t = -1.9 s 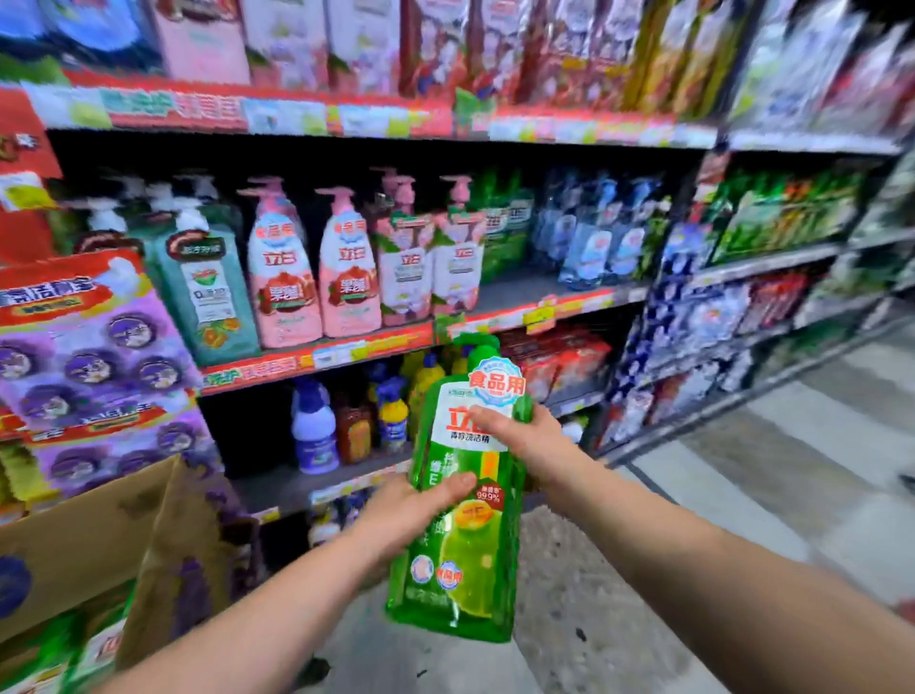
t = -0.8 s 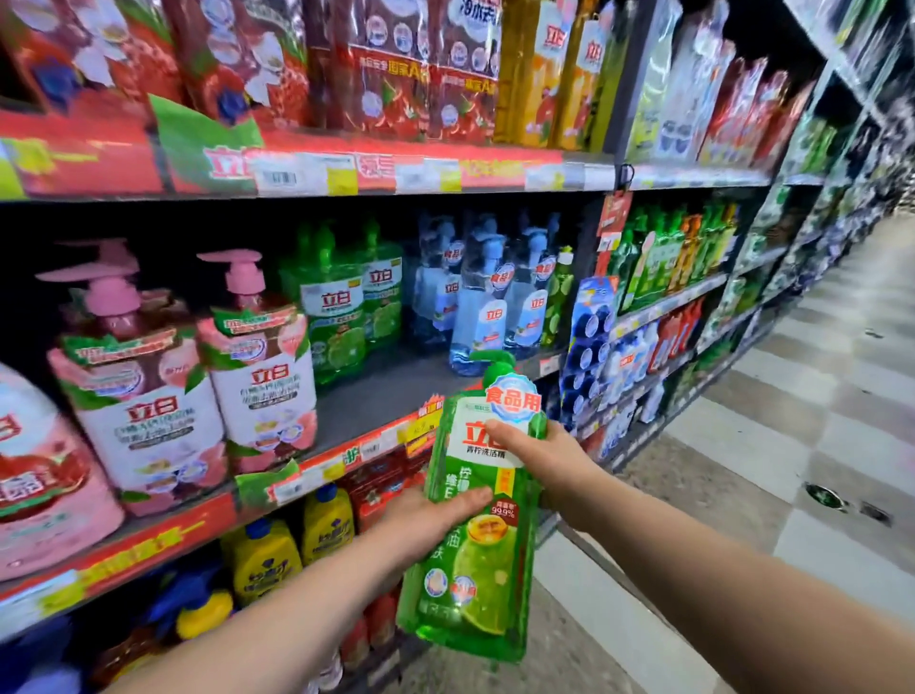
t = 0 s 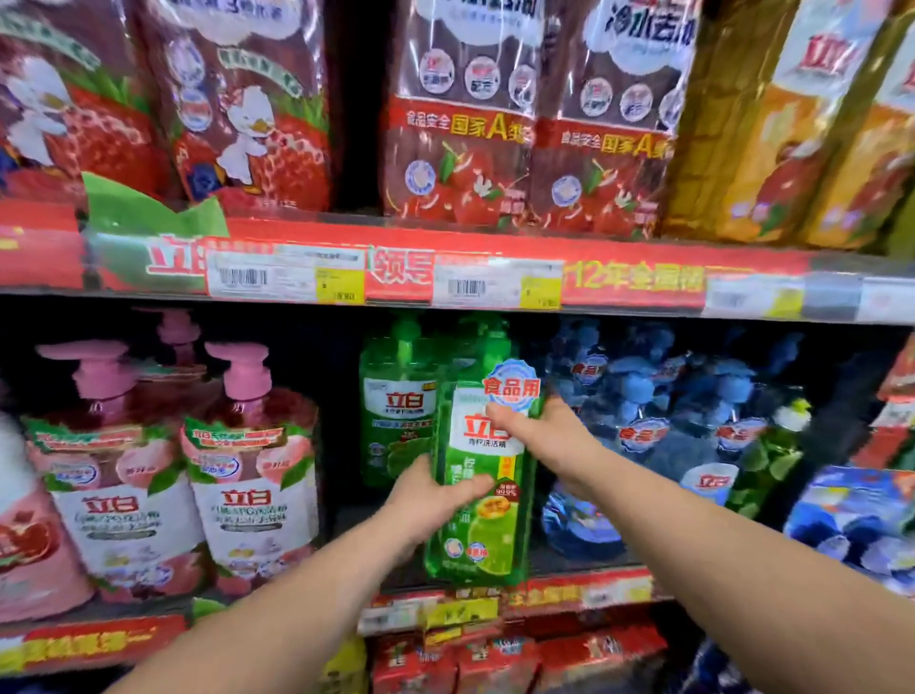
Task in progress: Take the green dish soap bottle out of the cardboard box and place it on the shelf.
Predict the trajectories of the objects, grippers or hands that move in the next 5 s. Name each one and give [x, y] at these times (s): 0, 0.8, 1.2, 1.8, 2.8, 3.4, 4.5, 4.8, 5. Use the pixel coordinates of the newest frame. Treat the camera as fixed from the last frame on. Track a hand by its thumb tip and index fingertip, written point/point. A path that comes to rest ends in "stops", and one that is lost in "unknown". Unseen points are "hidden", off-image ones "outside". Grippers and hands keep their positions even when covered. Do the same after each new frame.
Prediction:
slim green dish soap bottle with round sticker: [486, 465] [490, 432] [489, 410] stops
left hand: [494, 486]/[470, 467] [437, 567]/[411, 505] [434, 571]/[412, 504] [433, 573]/[411, 507] [415, 584]/[384, 553] unknown
right hand: [484, 414]/[501, 399] [480, 475]/[520, 430] [480, 450]/[515, 411] [477, 438]/[517, 404] [434, 559]/[434, 492] outside unknown

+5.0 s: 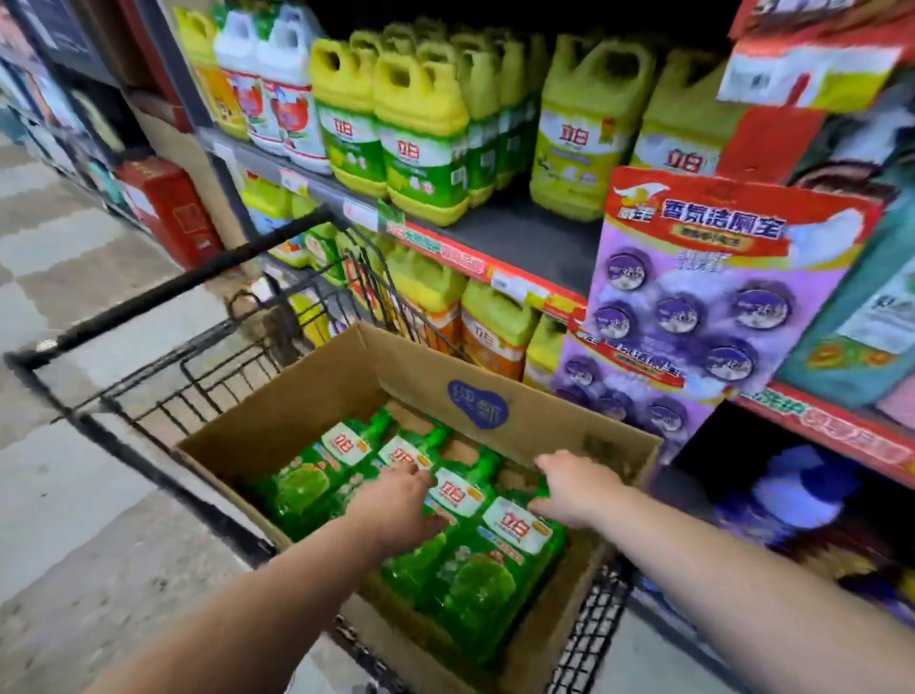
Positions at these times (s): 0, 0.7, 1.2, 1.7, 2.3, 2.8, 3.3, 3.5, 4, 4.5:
green lime dish soap pump bottle: [496, 565] [496, 565] [493, 573] [475, 586] [465, 518] [459, 452] [666, 649] outside hidden hidden
left hand: [448, 518]/[432, 477] [467, 540]/[475, 500] [457, 559]/[471, 503] [450, 563]/[471, 501] [450, 546]/[461, 502] [464, 490]/[461, 446] [669, 665]/[655, 562] outside unknown
right hand: [522, 503]/[537, 468] [516, 504]/[559, 513] [516, 506]/[551, 526] [492, 525]/[536, 540] [466, 474]/[507, 458] [502, 405]/[539, 396] [806, 544]/[875, 550] outside unknown

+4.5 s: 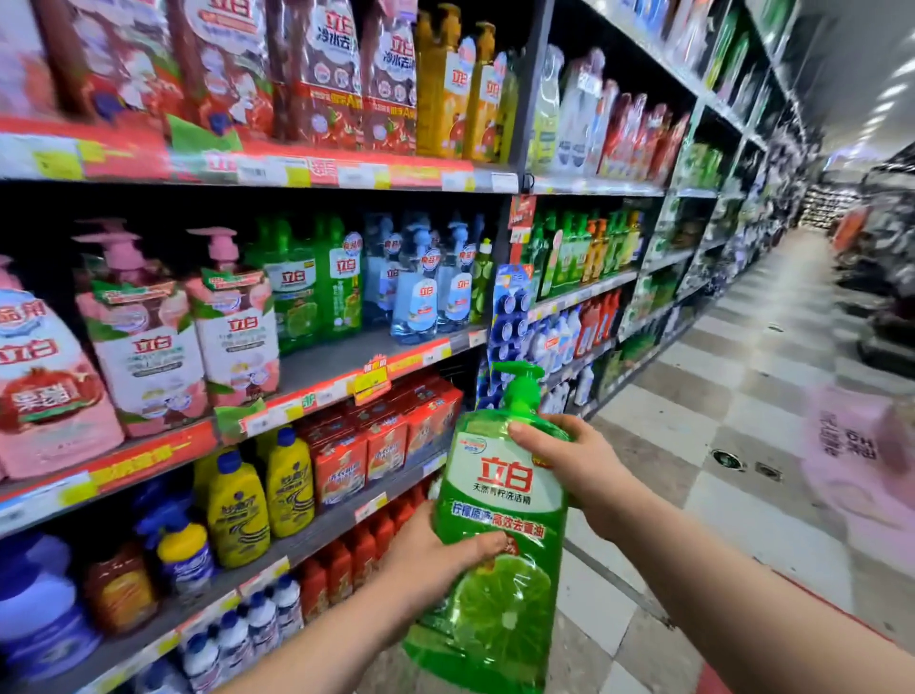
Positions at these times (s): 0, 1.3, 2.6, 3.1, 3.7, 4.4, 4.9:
green lime dish soap pump bottle: [493, 541] [346, 280] [305, 288] [299, 290] [306, 290] [306, 290] hidden
left hand: [508, 542]/[472, 512] [347, 316]/[312, 304] [320, 383]/[298, 364] [322, 383]/[300, 366] [338, 376]/[306, 369] [244, 483]/[191, 482] unknown
right hand: [506, 429]/[532, 419] [334, 271]/[330, 243] [311, 317]/[322, 303] [303, 316]/[320, 300] [342, 338]/[329, 317] [270, 439]/[228, 410] outside

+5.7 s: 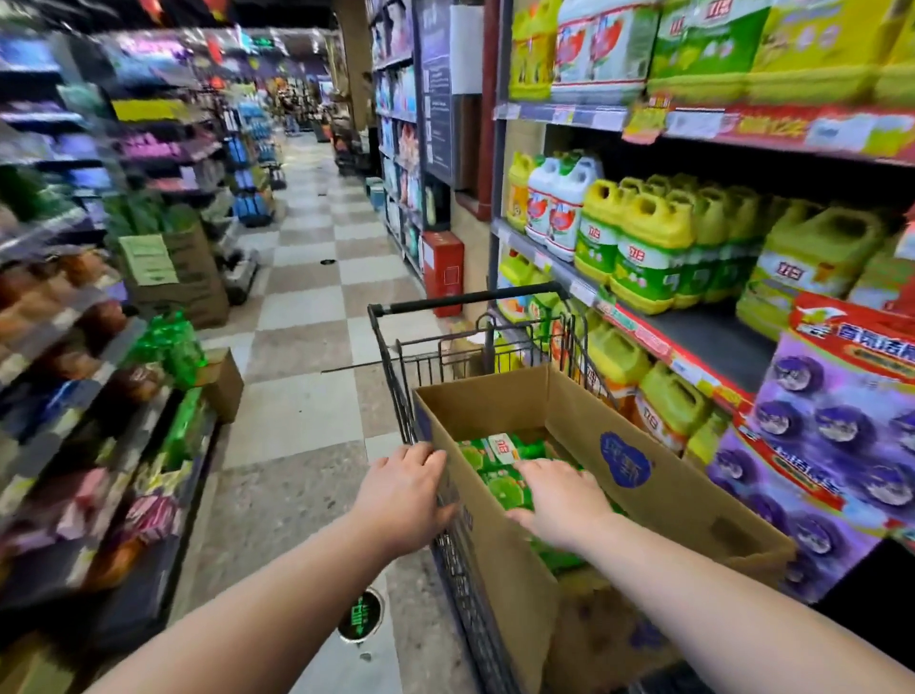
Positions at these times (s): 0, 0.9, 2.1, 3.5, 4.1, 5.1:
green lime dish soap pump bottle: hidden [549, 501] [544, 526] [660, 501] hidden hidden
left hand: [462, 499]/[447, 444] [546, 482]/[555, 462] [541, 519]/[550, 503] [670, 526]/[693, 505] unknown
right hand: [499, 507]/[513, 460] [591, 522]/[609, 531] [569, 524]/[572, 535] [729, 494]/[738, 500] unknown

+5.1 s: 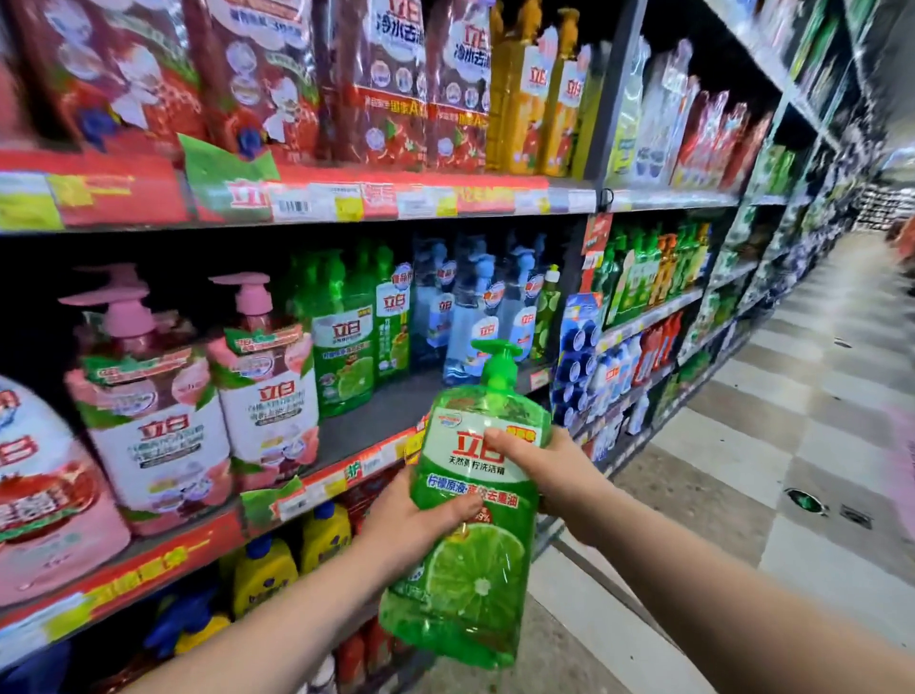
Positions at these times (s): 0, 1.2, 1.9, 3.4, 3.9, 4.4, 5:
green lime dish soap pump bottle: [472, 518] [408, 339] [411, 331] [405, 320] [405, 320] hidden hidden
left hand: [484, 500]/[460, 473] [421, 361]/[386, 351] [386, 426]/[349, 411] [393, 416]/[358, 409] [377, 458]/[334, 447] unknown
right hand: [480, 433]/[494, 434] [420, 330]/[416, 300] [406, 347]/[424, 328] [411, 358]/[420, 313] [385, 428]/[354, 388] outside unknown

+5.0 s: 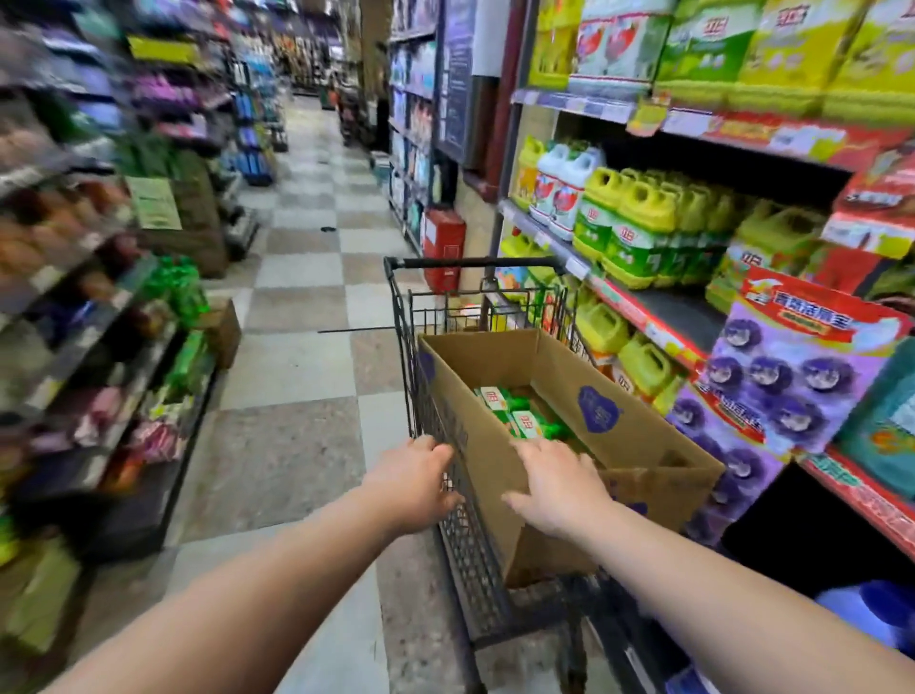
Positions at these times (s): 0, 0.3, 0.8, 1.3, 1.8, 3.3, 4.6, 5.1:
green lime dish soap pump bottle: [529, 426] [529, 426] [529, 426] [529, 426] [508, 426] [536, 384] outside hidden
left hand: [462, 494]/[445, 460] [459, 387]/[448, 362] [505, 393]/[500, 374] [510, 401]/[514, 392] [503, 422]/[514, 412] [535, 385]/[535, 391] outside unknown
right hand: [497, 486]/[508, 432] [491, 396]/[503, 360] [556, 426]/[574, 411] [547, 428]/[565, 436] [526, 424]/[536, 450] [558, 380]/[565, 395] outside unknown

